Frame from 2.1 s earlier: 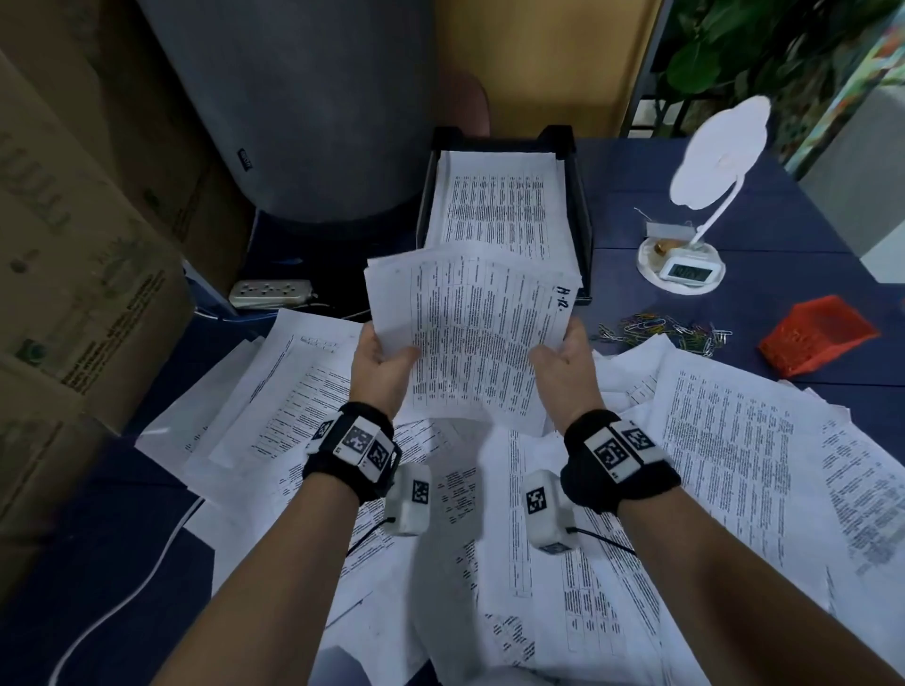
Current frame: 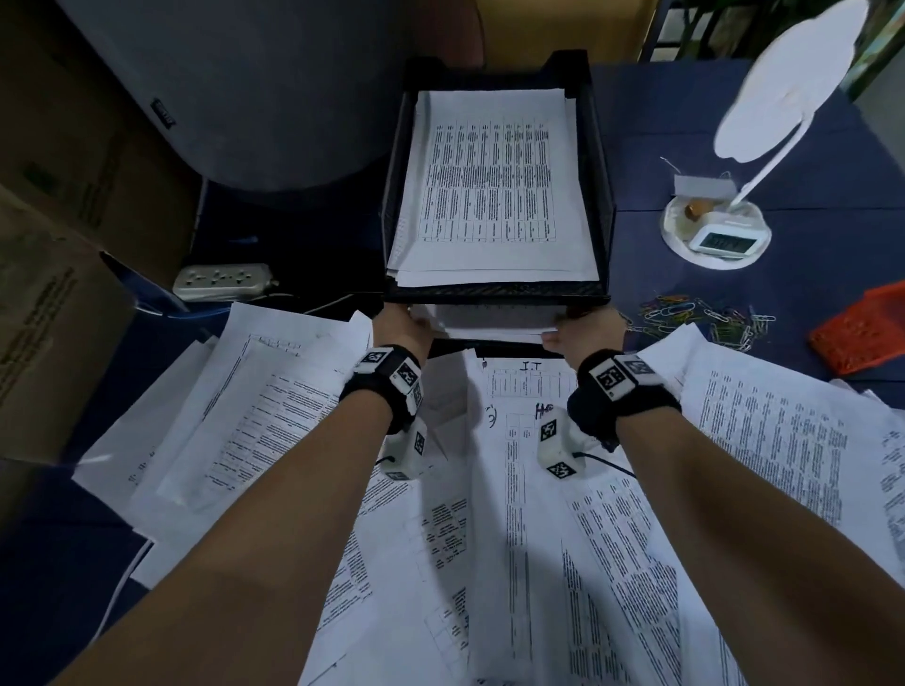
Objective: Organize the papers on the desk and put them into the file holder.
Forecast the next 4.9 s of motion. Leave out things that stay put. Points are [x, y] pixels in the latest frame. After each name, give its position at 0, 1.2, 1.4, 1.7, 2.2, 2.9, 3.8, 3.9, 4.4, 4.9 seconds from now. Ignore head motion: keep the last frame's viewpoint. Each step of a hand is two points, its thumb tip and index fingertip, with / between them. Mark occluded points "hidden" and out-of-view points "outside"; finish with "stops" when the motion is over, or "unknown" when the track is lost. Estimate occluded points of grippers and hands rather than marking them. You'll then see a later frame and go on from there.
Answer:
stack of printed table sheets: [775, 441] [727, 435] [627, 431] [589, 443] [593, 446] [587, 454] [595, 457] [596, 458] stops
left hand: [415, 323]/[407, 314] [558, 489]/[520, 447] [556, 427]/[532, 440] [564, 485]/[515, 446] [553, 487]/[515, 445] [532, 429]/[510, 446] [546, 477]/[521, 463] [546, 479]/[520, 462] [542, 483]/[539, 492] [541, 482]/[538, 493]
right hand: [561, 319]/[563, 317] [701, 483]/[707, 468] [630, 481]/[634, 483] [742, 485]/[747, 490] [814, 526]/[870, 508] [864, 430]/[868, 413] [794, 535]/outside [805, 539]/outside [887, 518]/[876, 507] outside

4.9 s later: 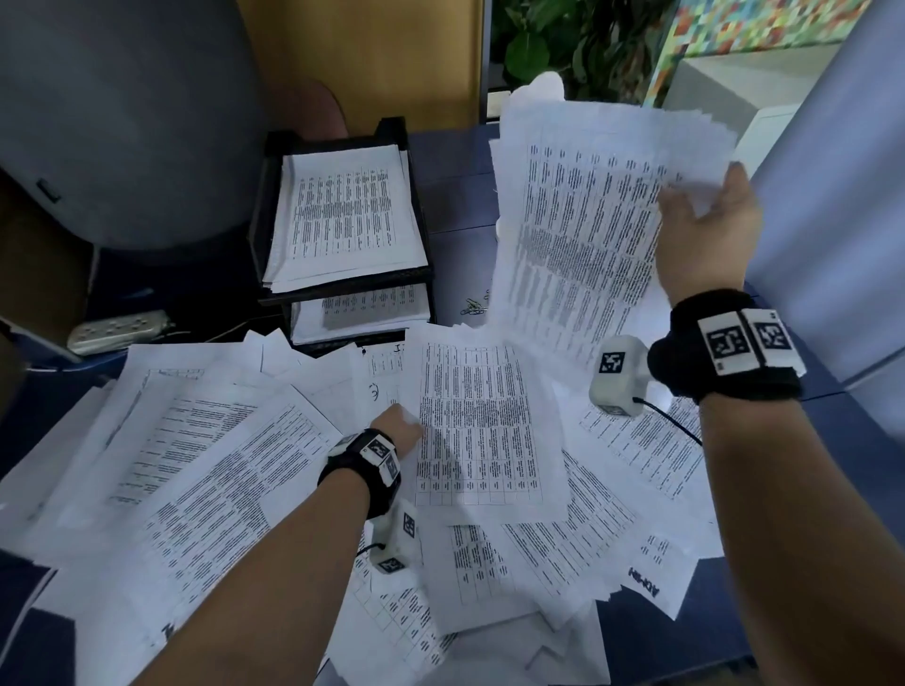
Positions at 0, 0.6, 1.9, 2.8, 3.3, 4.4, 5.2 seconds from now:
stack of printed table sheets: [481, 423] [504, 427] [417, 321] [386, 329] [387, 403] [360, 315] [360, 313]
left hand: [416, 428]/[408, 430] [412, 398]/[395, 412] [350, 323]/[331, 308] [328, 332]/[325, 325] [335, 397]/[303, 397] [312, 329]/[309, 333] [365, 385]/[363, 393]
right hand: [673, 189]/[687, 170] [562, 362]/[570, 353] [489, 312]/[492, 287] [472, 365]/[467, 365] [468, 404]/[457, 405] [418, 302]/[408, 309] [491, 359]/[488, 356]

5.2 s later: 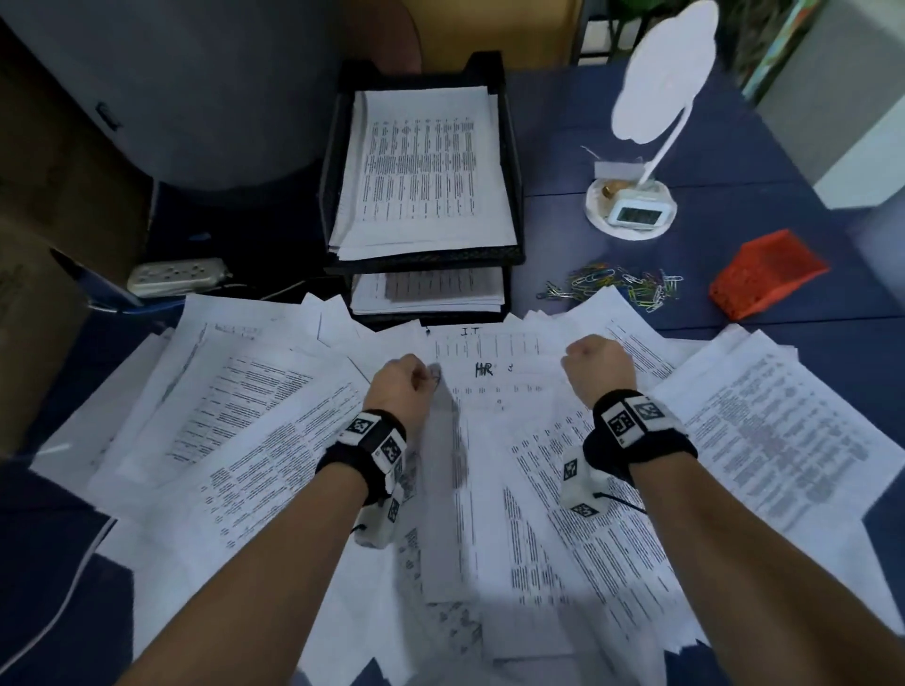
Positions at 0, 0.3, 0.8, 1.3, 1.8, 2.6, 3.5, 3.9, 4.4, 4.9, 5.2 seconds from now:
bundle of printed table sheets: [771, 438] [771, 438] [741, 423] [606, 394] [571, 407] [501, 457] [480, 299] [449, 278] [469, 249] [456, 328] [454, 323]
left hand: [427, 373]/[425, 381] [492, 443]/[477, 407] [507, 468]/[491, 404] [479, 402]/[474, 424] [469, 402]/[475, 402] [442, 406]/[422, 401] [420, 287]/[386, 257] [372, 269]/[361, 258] [325, 305]/[309, 300] [375, 328]/[361, 306] [382, 314]/[371, 305]
right hand: [570, 359]/[566, 353] [615, 427]/[634, 399] [634, 437]/[628, 415] [549, 482]/[546, 479] [648, 394]/[714, 394] [570, 399]/[569, 393] [572, 299]/[581, 267] [550, 320]/[560, 332] [597, 285]/[594, 265] [558, 300]/[569, 291] [573, 275]/[554, 254]

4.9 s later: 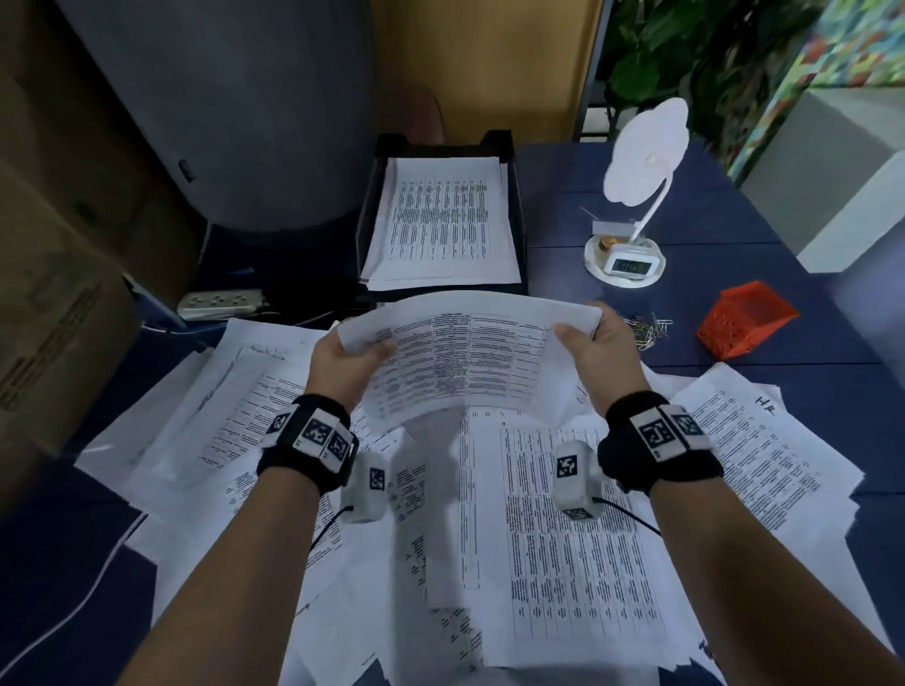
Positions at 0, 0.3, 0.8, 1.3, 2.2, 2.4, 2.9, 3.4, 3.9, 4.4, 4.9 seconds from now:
bundle of printed table sheets: [467, 356] [464, 352] [466, 332] [474, 312] [451, 423] [446, 409] [441, 343] [433, 320] [438, 321] stops
left hand: [398, 344]/[387, 326] [406, 331]/[397, 322] [381, 285]/[319, 259] [414, 327]/[402, 309] [411, 402]/[364, 400] [416, 386]/[374, 390] [384, 388]/[370, 373] [387, 328]/[376, 318] [369, 329]/[374, 327] [460, 425]/[458, 429] [477, 452]/[478, 449]
right hand: [555, 326]/[564, 317] [567, 304]/[552, 288] [545, 310]/[534, 300] [531, 357]/[531, 329] [531, 442]/[513, 435] [530, 429]/[518, 427] [503, 347]/[499, 343] [494, 324]/[491, 320] [505, 334]/[498, 328] [582, 420]/[580, 416] [579, 448]/[601, 436]

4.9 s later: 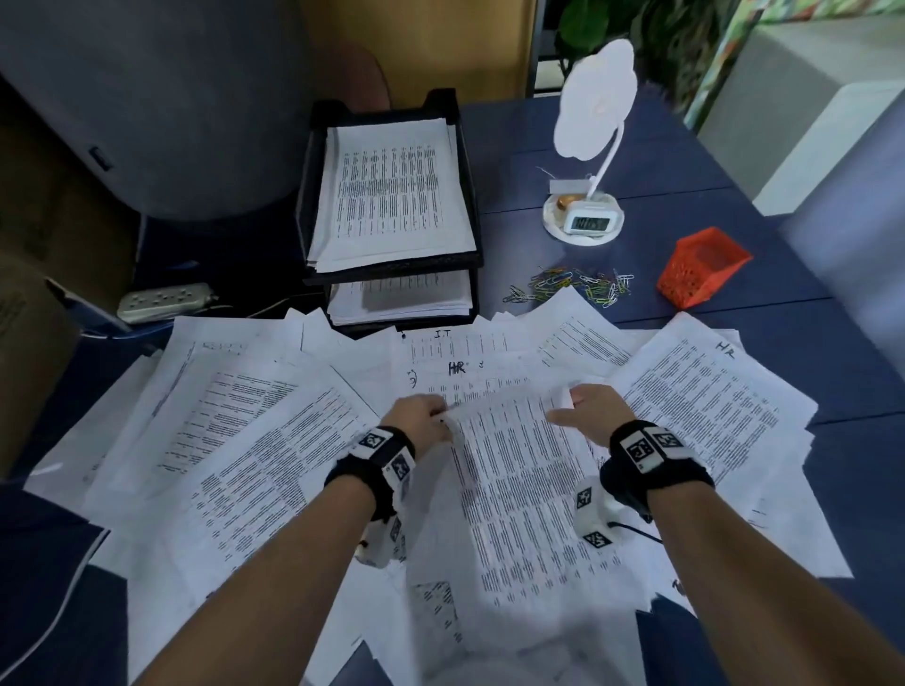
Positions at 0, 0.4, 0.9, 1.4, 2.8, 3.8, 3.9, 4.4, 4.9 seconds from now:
sheaf of printed table sheets: [526, 502] [506, 482] [502, 467] [496, 452] [443, 307] [425, 394] [423, 376] [406, 333] [399, 297]
left hand: [446, 428]/[447, 424] [441, 391]/[426, 350] [445, 373]/[429, 358] [423, 368]/[416, 364] [378, 331]/[366, 303] [365, 404]/[345, 400] [369, 401]/[349, 397] [348, 376]/[338, 369] [336, 315]/[335, 303]
right hand: [548, 412]/[570, 397] [545, 402]/[553, 404] [540, 388]/[547, 387] [546, 380]/[551, 379] [506, 316]/[501, 280] [494, 402]/[481, 388] [492, 386]/[479, 377] [460, 326]/[454, 320] [471, 298]/[462, 293]

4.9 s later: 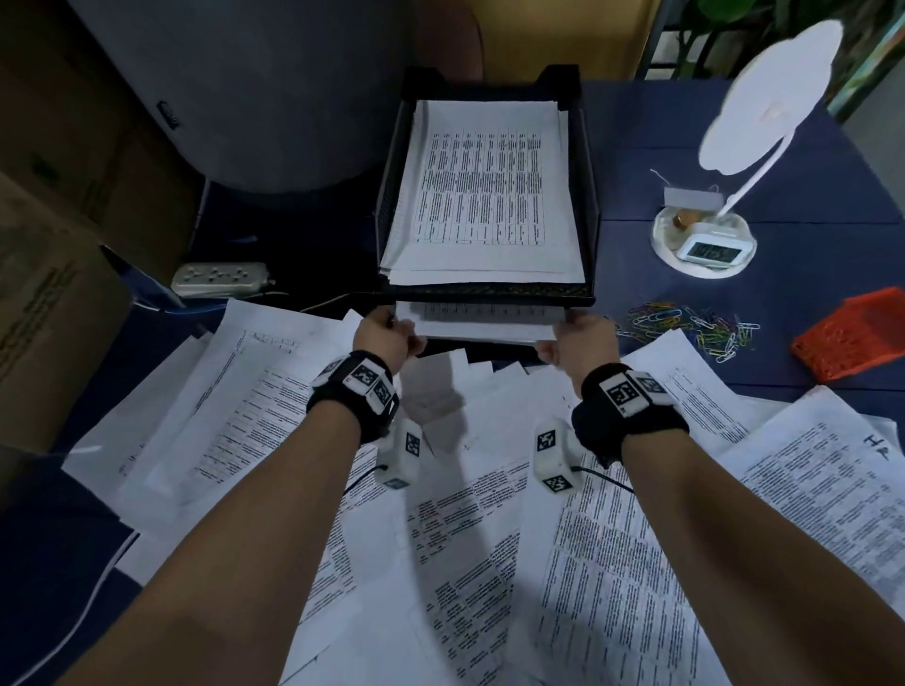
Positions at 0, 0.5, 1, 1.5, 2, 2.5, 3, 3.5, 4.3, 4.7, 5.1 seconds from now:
sheaf of printed table sheets: [478, 321] [481, 319] [499, 358] [499, 358] [499, 358] [499, 358] [499, 358] [499, 358] [499, 358] [499, 358] hidden
printed sheets with HR on top: [827, 495] [827, 495] [827, 495] [827, 495] [827, 495] [631, 476] [609, 473] [609, 457] [556, 440] [568, 395] [602, 254]
left hand: [401, 327]/[401, 314] [411, 325]/[414, 321] [461, 394]/[463, 390] [545, 477]/[532, 463] [565, 498]/[532, 453] [471, 455]/[447, 425] [503, 456]/[488, 468] [558, 469]/[550, 452] [528, 463]/[495, 428] [527, 416]/[507, 374] [505, 333]/[453, 294]
right hand: [560, 332]/[551, 325] [546, 326]/[539, 325] [624, 406]/[617, 395] [656, 512]/[688, 473] [696, 505]/[701, 500] [597, 499]/[604, 522] [665, 499]/[741, 486] [696, 486]/[764, 487] [676, 459]/[652, 458] [666, 434]/[660, 437] [693, 367]/[707, 334]

